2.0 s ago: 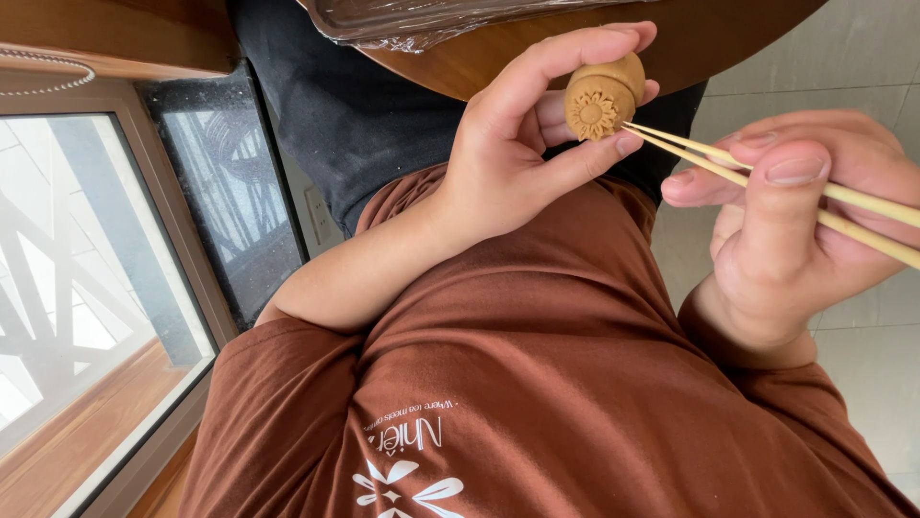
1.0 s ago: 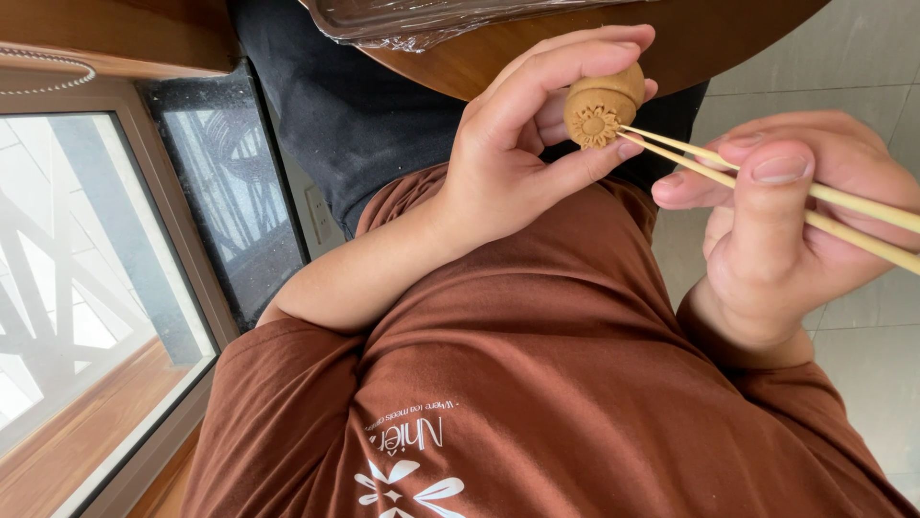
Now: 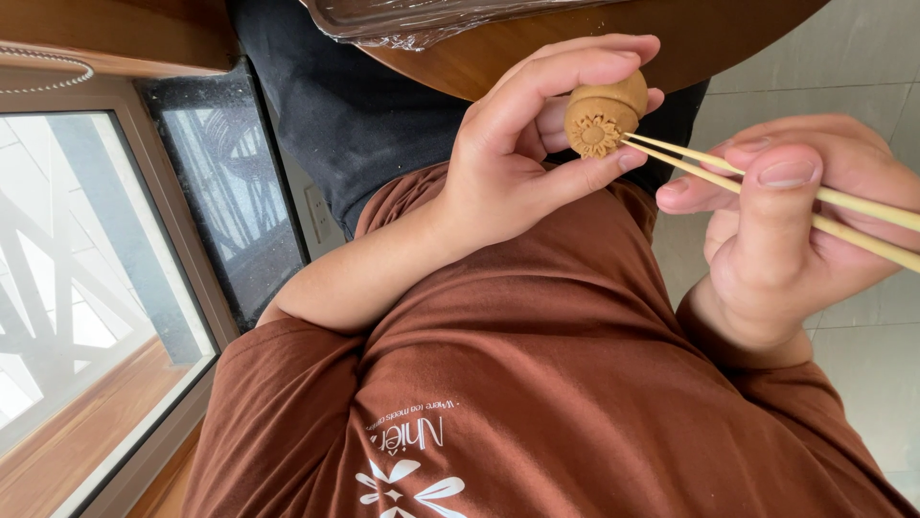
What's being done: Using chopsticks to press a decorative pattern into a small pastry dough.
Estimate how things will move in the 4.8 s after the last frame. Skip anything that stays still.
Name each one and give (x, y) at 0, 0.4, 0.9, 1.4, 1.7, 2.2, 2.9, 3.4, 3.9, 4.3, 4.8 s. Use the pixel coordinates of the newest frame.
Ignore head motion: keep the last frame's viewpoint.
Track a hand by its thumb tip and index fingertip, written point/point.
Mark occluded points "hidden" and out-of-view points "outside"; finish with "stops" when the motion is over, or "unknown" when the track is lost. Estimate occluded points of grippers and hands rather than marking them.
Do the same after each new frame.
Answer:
small brown pastry dough with flower pattern: (604, 115) (606, 123) (607, 128) (608, 125) (607, 123) (605, 125) (611, 91) (617, 80) (618, 90) (616, 82) (619, 96)
pair of wooden chopsticks: (783, 190) (786, 192) (787, 195) (789, 204) (791, 208) (790, 209) hidden hidden hidden (834, 224) (797, 237)
left hand: (636, 164)/(626, 69) (638, 175)/(628, 78) (642, 177)/(632, 81) (645, 177)/(635, 76) (641, 176)/(631, 76) (641, 178)/(627, 79) (620, 144)/(620, 45) (616, 130)/(613, 33) (627, 151)/(625, 35) (629, 143)/(623, 17) (635, 153)/(627, 34)
right hand: (791, 141)/(747, 155) (792, 150)/(746, 164) (788, 160)/(745, 169) (796, 169)/(750, 176) (802, 175)/(754, 180) (807, 176)/(754, 184) unknown

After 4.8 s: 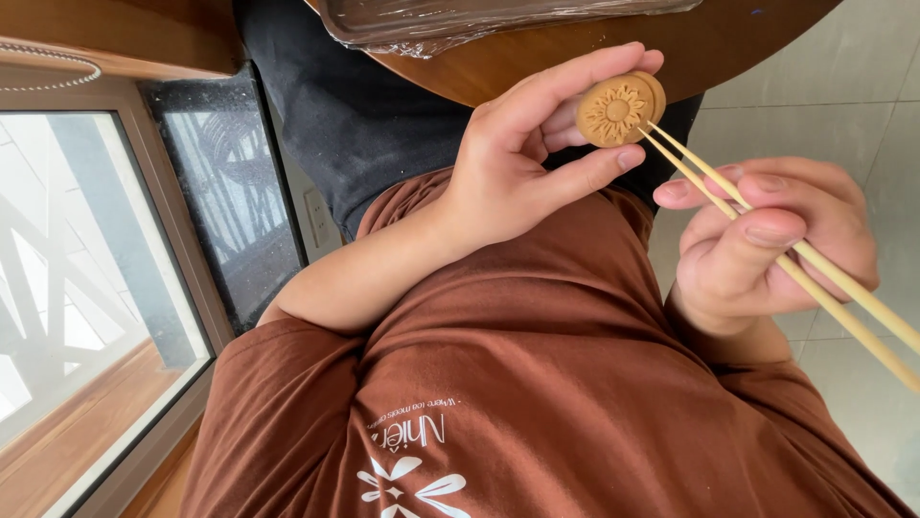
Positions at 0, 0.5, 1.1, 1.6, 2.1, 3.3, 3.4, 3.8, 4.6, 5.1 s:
small brown pastry dough with flower pattern: (621, 109) (621, 112) (621, 113) (619, 115) (606, 98) (610, 112) (610, 112) (611, 114) (612, 121) (613, 128)
pair of wooden chopsticks: (791, 248) (786, 244) (784, 243) (787, 241) (782, 205) (777, 211) (776, 211) (778, 208) stops
left hand: (636, 165)/(630, 51) (636, 166)/(632, 55) (638, 168)/(631, 61) (635, 173)/(630, 65) (630, 152)/(628, 41) (632, 157)/(631, 69) (632, 155)/(632, 67) (632, 162)/(631, 70) (634, 167)/(633, 82) (636, 175)/(636, 86)
right hand: (786, 213)/(758, 190) (780, 208)/(754, 190) (772, 202)/(742, 184) (794, 215)/(767, 192) (780, 158)/(749, 159) (775, 155)/(746, 162) (772, 157)/(742, 159) (781, 160)/(752, 162) (787, 166)/(770, 168) (784, 168)/(760, 173)

